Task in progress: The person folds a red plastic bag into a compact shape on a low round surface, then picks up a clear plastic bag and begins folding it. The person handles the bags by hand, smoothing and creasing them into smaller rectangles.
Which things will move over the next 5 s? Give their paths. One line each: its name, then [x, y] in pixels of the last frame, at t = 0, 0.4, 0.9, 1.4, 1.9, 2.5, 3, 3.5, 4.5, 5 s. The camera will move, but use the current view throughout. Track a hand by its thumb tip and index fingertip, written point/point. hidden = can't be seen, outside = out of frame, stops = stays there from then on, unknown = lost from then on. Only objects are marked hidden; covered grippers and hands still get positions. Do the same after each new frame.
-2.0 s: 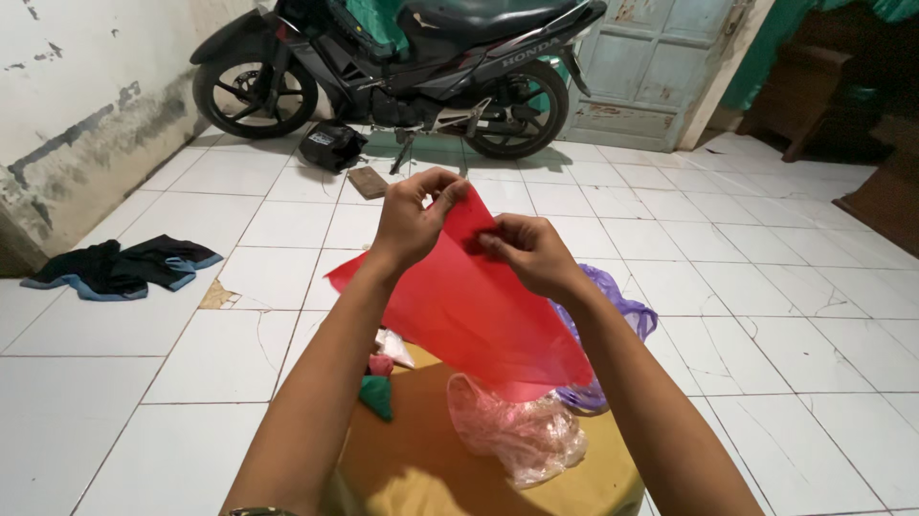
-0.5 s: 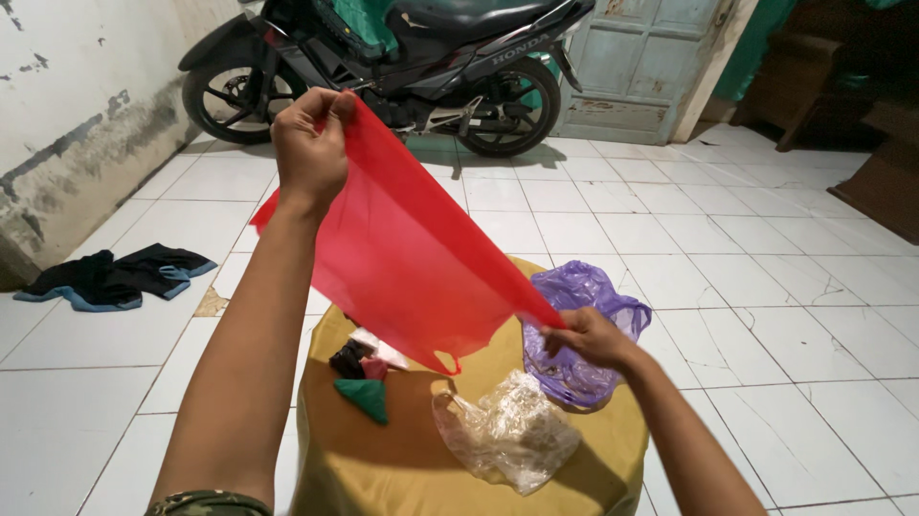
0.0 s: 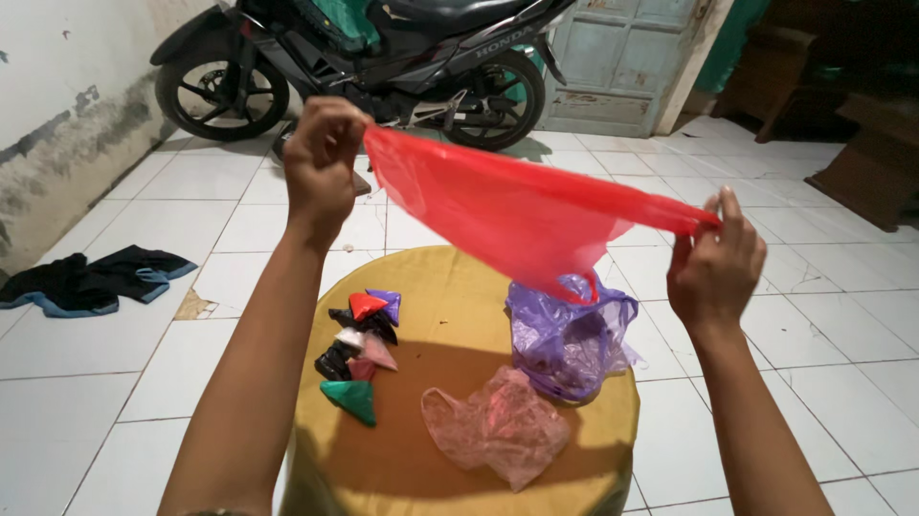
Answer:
red plastic bag: [514, 208] [515, 270] [502, 312] [497, 315] [494, 324] [493, 322] [494, 326] [494, 325] [494, 332] [500, 327]
left hand: [362, 127]/[363, 130] [409, 326]/[412, 324] [414, 349]/[410, 342] [423, 356]/[424, 351] [423, 380]/[428, 373] [425, 383]/[427, 368] [425, 383]/[427, 368] [425, 384]/[427, 369] [416, 384]/[420, 368] [427, 397]/[424, 365]
right hand: [680, 230]/[713, 203] [656, 349]/[647, 326] [603, 354]/[608, 330] [568, 351]/[553, 336] [569, 378]/[549, 337] [443, 412]/[451, 371] [530, 391]/[511, 367] [496, 382]/[488, 356] [583, 386]/[566, 361] [426, 408]/[434, 364]

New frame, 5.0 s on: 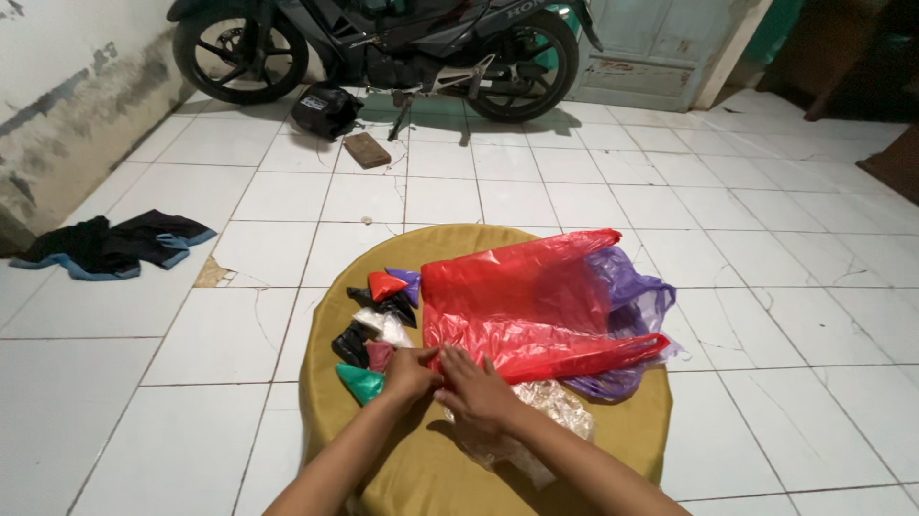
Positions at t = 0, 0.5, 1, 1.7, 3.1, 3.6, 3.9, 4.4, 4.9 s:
red plastic bag: [517, 311] [514, 319] [517, 318] [515, 318] [475, 293] [482, 306] [480, 305] [517, 298] [553, 367]
left hand: [438, 380]/[436, 347] [439, 368]/[434, 323] [444, 279]/[436, 284] [433, 285]/[434, 270] [385, 257]/[400, 238] [372, 210]/[384, 206] [352, 198]/[368, 209] [387, 211]/[397, 226] [448, 286]/[444, 294]
right hand: [439, 393]/[447, 348] [523, 381]/[560, 346] unknown

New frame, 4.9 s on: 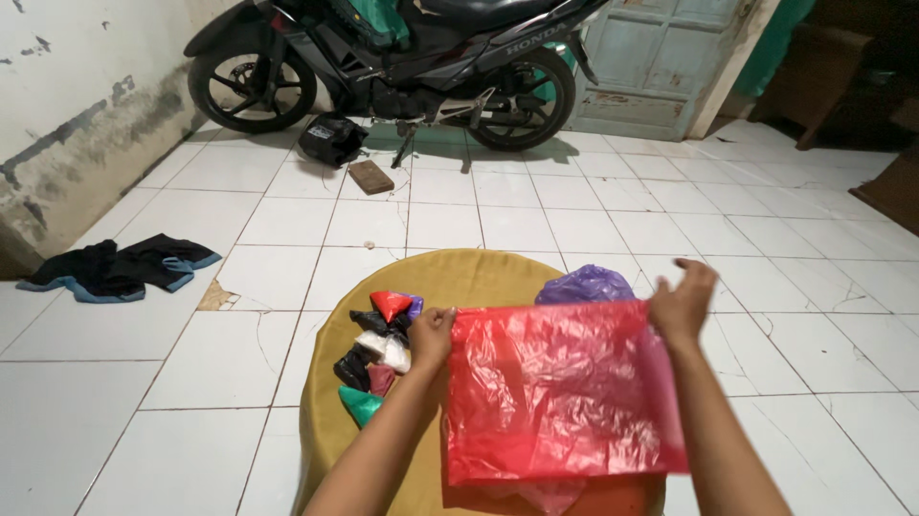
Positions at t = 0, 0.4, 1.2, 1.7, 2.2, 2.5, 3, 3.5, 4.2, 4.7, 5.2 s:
red plastic bag: [557, 390] [553, 395] [551, 405] [513, 412] [518, 406] [520, 402] [519, 391] [530, 383] [519, 376] [522, 384] [521, 376]
left hand: [452, 309]/[448, 316] [452, 336]/[456, 344] [444, 341]/[437, 348] [429, 334]/[422, 340] [428, 338]/[420, 321] [440, 480]/[460, 419] [418, 452]/[440, 434] [427, 380]/[434, 385] [419, 370]/[415, 382] [421, 378]/[413, 386] [421, 364]/[412, 373]
right hand: [663, 278]/[678, 264] [449, 377]/[454, 337] [463, 365]/[491, 339] [535, 358]/[570, 336] [586, 368]/[580, 336] [595, 482]/[578, 415] [627, 440]/[609, 424] [682, 359]/[671, 352] [608, 368]/[602, 381] [625, 414]/[622, 407] [616, 413]/[622, 374]

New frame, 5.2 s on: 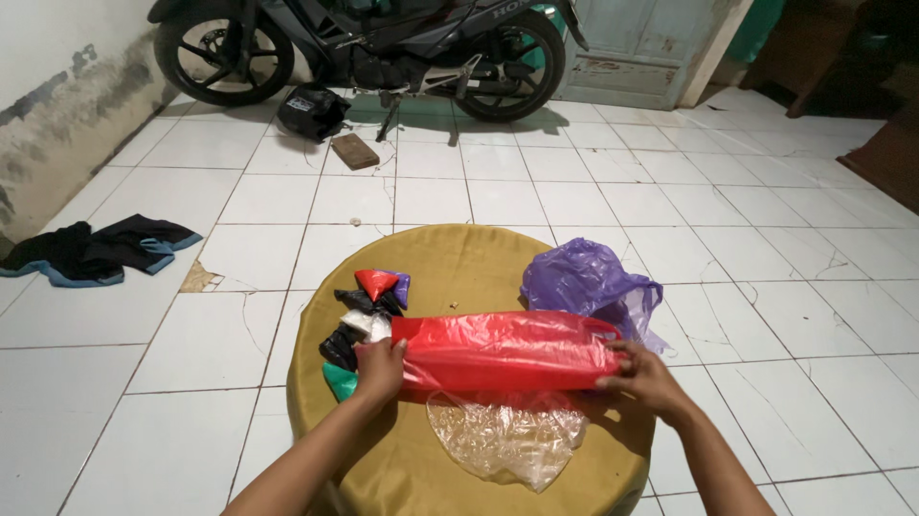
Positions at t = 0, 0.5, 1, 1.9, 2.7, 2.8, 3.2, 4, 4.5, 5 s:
red plastic bag: [505, 351] [526, 272] [534, 381] [557, 380] [533, 358] [534, 357] [528, 358] [521, 358] [522, 357] [507, 347]
left hand: [405, 342]/[397, 351] [411, 256]/[411, 267] [431, 383]/[421, 379] [444, 358]/[427, 332] [468, 300]/[456, 295] [469, 299]/[459, 294] [468, 309]/[462, 300] [462, 287]/[456, 288] [464, 283]/[457, 264] [428, 265]/[425, 280]
right hand: [599, 385]/[605, 347] [653, 297]/[655, 265] [643, 396]/[652, 359] [463, 353]/[470, 350] [488, 300]/[493, 287] [486, 303]/[490, 293] [484, 304]/[486, 298] [485, 295]/[491, 296] [479, 296]/[485, 290] [526, 337]/[533, 330]

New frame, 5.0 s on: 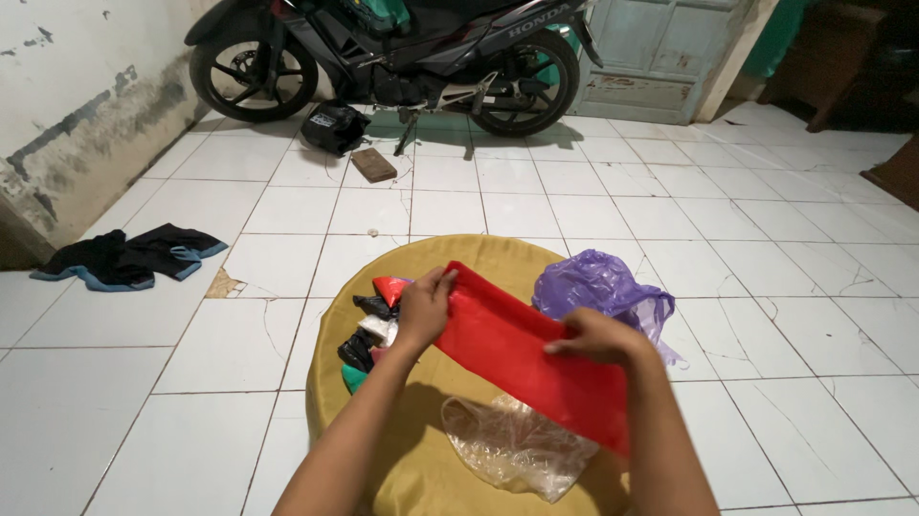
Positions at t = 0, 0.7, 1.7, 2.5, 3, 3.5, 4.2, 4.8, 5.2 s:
red plastic bag: [528, 355] [568, 349] [510, 368] [495, 365] [518, 338] [571, 381] [603, 382] [605, 376] [601, 374]
left hand: [453, 272]/[449, 286] [473, 333]/[472, 348] [444, 314]/[438, 326] [421, 313]/[414, 327] [441, 299]/[440, 313] [469, 354]/[476, 364] [479, 343]/[489, 341] [482, 339]/[494, 344] [480, 336]/[485, 339]
right hand: [547, 346]/[554, 339] [650, 294]/[644, 287] [531, 360]/[559, 333] [528, 404]/[540, 350] [533, 359]/[517, 335] [515, 420]/[485, 382] [498, 348]/[506, 358] [497, 341]/[508, 353] [498, 355]/[507, 348]

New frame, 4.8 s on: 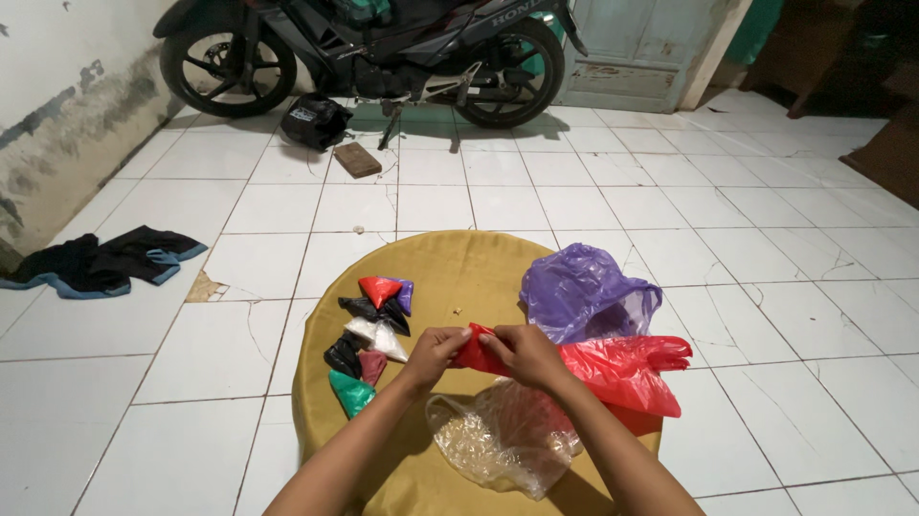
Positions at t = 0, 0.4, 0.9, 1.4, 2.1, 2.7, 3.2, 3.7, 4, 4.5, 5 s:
red plastic bag: [592, 370] [588, 367] [585, 370] [579, 369] [581, 373] [511, 367] [477, 338] [479, 316] [487, 316] [480, 318] [468, 321]
left hand: [468, 336]/[481, 341] [466, 333]/[471, 336] [456, 317]/[475, 334] [457, 333]/[462, 335] [456, 332]/[464, 336] [439, 309]/[443, 313] [386, 273]/[392, 281] [359, 265]/[366, 282] [370, 273]/[372, 293] [363, 295]/[379, 312] [357, 303]/[373, 310]
right hand: [483, 338]/[495, 350] [484, 352]/[493, 344] [486, 335]/[483, 329] [483, 346]/[478, 340] [476, 338]/[480, 337] [490, 362]/[500, 365] [536, 386]/[531, 353] [567, 327]/[561, 343] [579, 320]/[581, 341] [599, 307]/[596, 324] [540, 339]/[537, 328]

